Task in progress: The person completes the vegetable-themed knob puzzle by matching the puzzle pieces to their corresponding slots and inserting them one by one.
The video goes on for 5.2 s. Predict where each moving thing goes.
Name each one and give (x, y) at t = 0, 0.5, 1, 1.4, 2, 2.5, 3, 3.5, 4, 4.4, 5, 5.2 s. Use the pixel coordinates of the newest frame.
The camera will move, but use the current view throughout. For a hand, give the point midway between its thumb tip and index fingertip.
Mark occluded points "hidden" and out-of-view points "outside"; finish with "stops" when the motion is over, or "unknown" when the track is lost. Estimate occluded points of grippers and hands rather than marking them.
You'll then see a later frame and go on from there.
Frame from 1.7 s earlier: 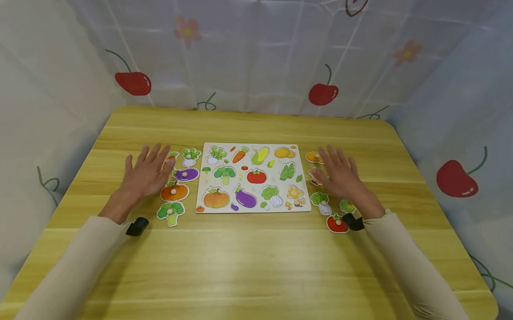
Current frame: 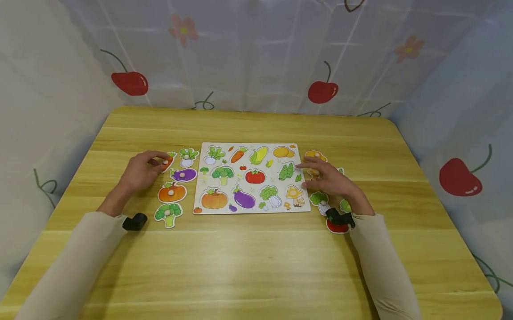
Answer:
carrot puzzle piece: (167, 162) (167, 162) (167, 162) (167, 162) (176, 160) (194, 152) (210, 150) (227, 150) (237, 155) stops
left hand: (169, 163) (169, 164) (170, 163) (170, 162) (181, 159) (198, 152) (214, 150) (232, 151) (240, 155) stops

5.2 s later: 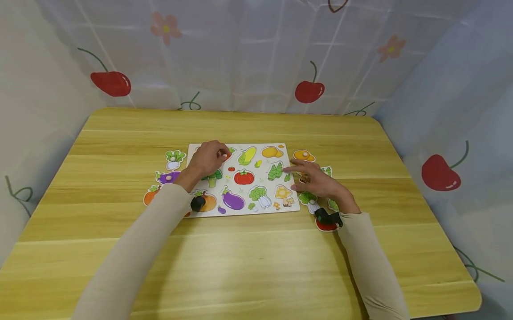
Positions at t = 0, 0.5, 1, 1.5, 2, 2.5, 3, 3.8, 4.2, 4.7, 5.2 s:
white radish puzzle piece: (174, 160) (174, 160) (174, 160) (174, 160) (174, 160) (174, 160) (175, 160) (177, 157) (182, 156) (191, 156) (199, 156)
left hand: (230, 157) (222, 153) (200, 150) (180, 152) (173, 159) (176, 160) (175, 159) (178, 156) (182, 154) (191, 154) (199, 154)

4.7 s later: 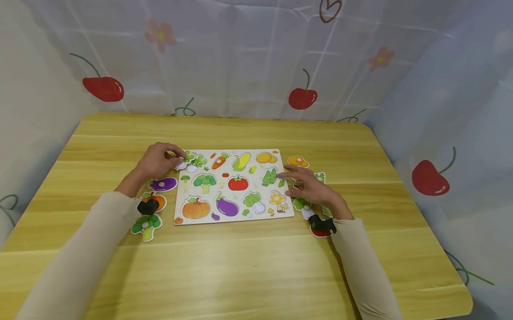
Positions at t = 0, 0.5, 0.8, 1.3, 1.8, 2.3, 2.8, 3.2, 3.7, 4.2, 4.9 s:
white radish puzzle piece: (184, 161) (193, 161) stops
left hand: (185, 159) (193, 160) (197, 161) (197, 163) (197, 161) (193, 162) (184, 175) (166, 193) (152, 203) stops

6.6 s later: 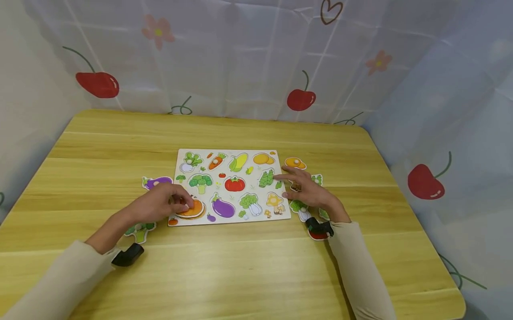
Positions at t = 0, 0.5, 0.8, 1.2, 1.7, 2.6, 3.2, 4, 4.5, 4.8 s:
eggplant puzzle piece: (157, 183) (157, 183) (157, 183) (157, 183) (157, 183) (157, 183) (157, 183) (161, 182) (180, 186) (196, 190)
left hand: (191, 209) (194, 212) (194, 212) (195, 211) (191, 203) (164, 185) (162, 184) (162, 184) (182, 188) (197, 193)

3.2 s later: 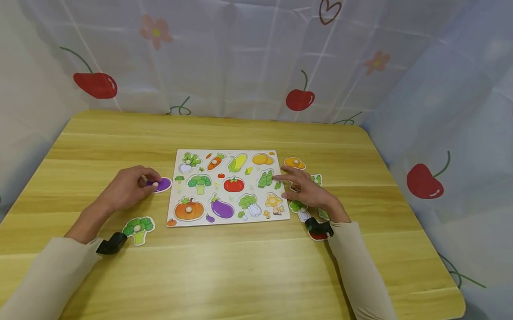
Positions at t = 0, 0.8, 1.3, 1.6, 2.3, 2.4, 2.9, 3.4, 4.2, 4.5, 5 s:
eggplant puzzle piece: (158, 184) (159, 183) (179, 186) (195, 191) (214, 203) (217, 205) (222, 209) stops
left hand: (161, 185) (160, 184) (180, 188) (196, 193) (216, 205) (218, 205) (224, 210) (217, 209) (161, 209) (144, 221) (142, 226)

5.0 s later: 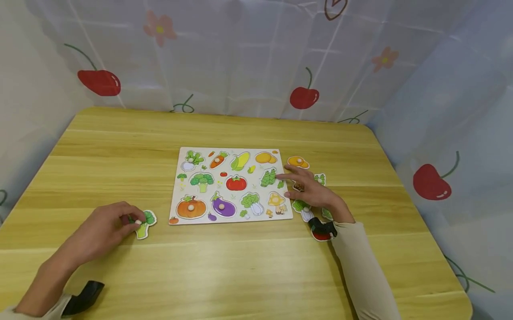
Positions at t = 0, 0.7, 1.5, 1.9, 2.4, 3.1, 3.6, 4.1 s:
broccoli puzzle piece: (141, 222) (181, 190) (202, 180) stops
left hand: (144, 223) (182, 193) (206, 182) (195, 169) (181, 174) (183, 183) (183, 183) unknown
right hand: (284, 187) (283, 187) (284, 187) (283, 187) (293, 170) (300, 161) (301, 163) (292, 159)

